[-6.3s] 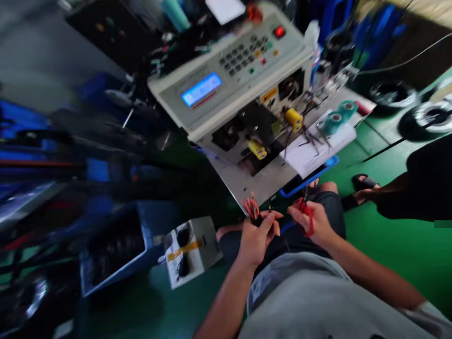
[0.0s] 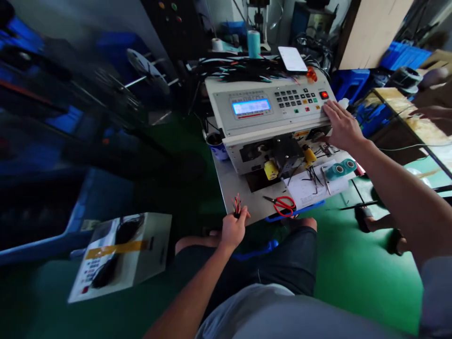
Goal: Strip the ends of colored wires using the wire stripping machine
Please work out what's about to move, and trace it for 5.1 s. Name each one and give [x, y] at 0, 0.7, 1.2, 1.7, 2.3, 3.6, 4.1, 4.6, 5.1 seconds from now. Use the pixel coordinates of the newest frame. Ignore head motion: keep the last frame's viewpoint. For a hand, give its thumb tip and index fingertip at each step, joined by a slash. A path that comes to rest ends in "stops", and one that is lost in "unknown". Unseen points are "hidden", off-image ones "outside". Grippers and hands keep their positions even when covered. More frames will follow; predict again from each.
bundle of black cables with colored ends: [237, 209] [255, 218] [259, 227] [252, 228] [236, 213] hidden [234, 212] stops
left hand: [245, 208]/[248, 219] [252, 220]/[254, 222] [255, 231]/[254, 233] [249, 225]/[251, 227] [245, 211]/[247, 224] unknown
right hand: [316, 133]/[322, 104] [229, 168]/[193, 139] unknown

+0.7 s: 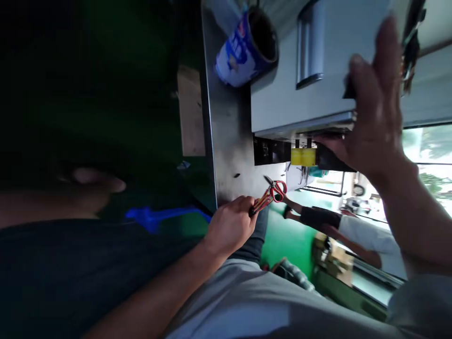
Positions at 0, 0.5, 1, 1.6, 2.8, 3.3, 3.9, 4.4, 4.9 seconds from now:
bundle of black cables with colored ends: [258, 204] [276, 223] [262, 221] [243, 196] hidden [244, 195] [244, 195] [244, 194] [234, 217]
left hand: [254, 207]/[254, 209] [258, 222]/[259, 226] [253, 214]/[256, 218] [262, 199]/[243, 209] unknown

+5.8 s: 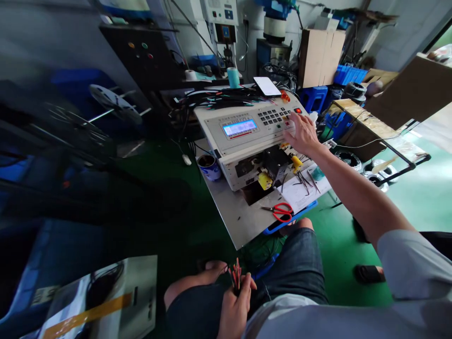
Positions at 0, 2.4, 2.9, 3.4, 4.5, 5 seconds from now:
bundle of black cables with colored ends: [236, 280] [253, 289] [251, 289] [232, 300] [220, 297] [184, 290]
single black cable: hidden hidden [232, 203] [232, 206] [241, 201] [209, 275]
left hand: [249, 274]/[251, 291] [266, 288]/[269, 305] [264, 288]/[267, 305] [249, 293]/[251, 310] [237, 290]/[241, 306] [213, 282]/[214, 287]
right hand: [284, 132]/[288, 114] [276, 213]/[272, 211] [274, 212]/[270, 209] [243, 189]/[243, 190] [233, 203]/[229, 215] [218, 299]/[223, 304]

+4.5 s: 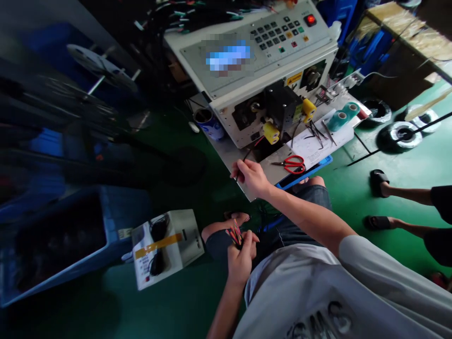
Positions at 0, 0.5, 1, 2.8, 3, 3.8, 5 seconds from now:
bundle of black cables with colored ends: [236, 235] [201, 230] [198, 232] [197, 237] [198, 238] [194, 239] [199, 232]
single black cable: [246, 156] [224, 220] hidden hidden hidden hidden hidden
single black cable: hidden [232, 174] [232, 174] [212, 195] hidden hidden hidden
single black cable: hidden hidden hidden hidden [231, 175] [238, 164] hidden
left hand: [250, 231]/[255, 242] [225, 224]/[228, 228] [216, 223]/[220, 242] [214, 234]/[216, 242] [218, 230]/[218, 242] [210, 230]/[216, 252] [217, 224]/[220, 236]
right hand: [236, 157]/[234, 169] [233, 237]/[239, 240] [236, 206]/[242, 208] [231, 245]/[240, 244] [232, 248]/[239, 247] [248, 145]/[247, 145] unknown

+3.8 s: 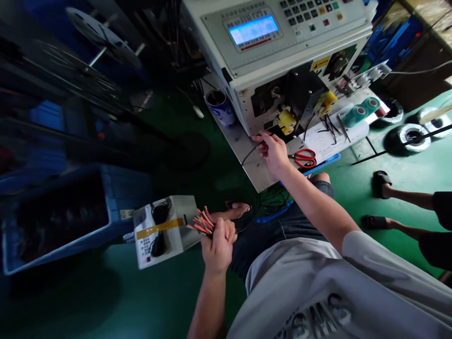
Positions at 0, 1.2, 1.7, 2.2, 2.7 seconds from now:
single black cable: hidden [259, 139] [259, 139] [259, 139] [259, 164]
left hand: [222, 216]/[226, 238] [227, 211]/[229, 222] unknown

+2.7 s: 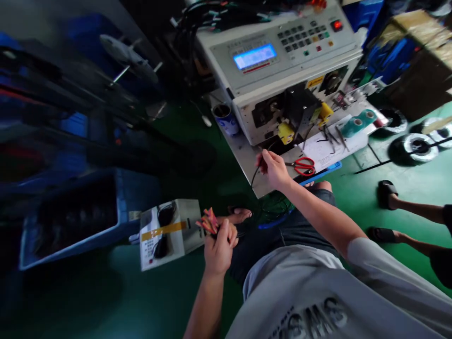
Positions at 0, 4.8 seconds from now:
right hand: [266, 147]/[262, 159] [290, 220]/[287, 220]

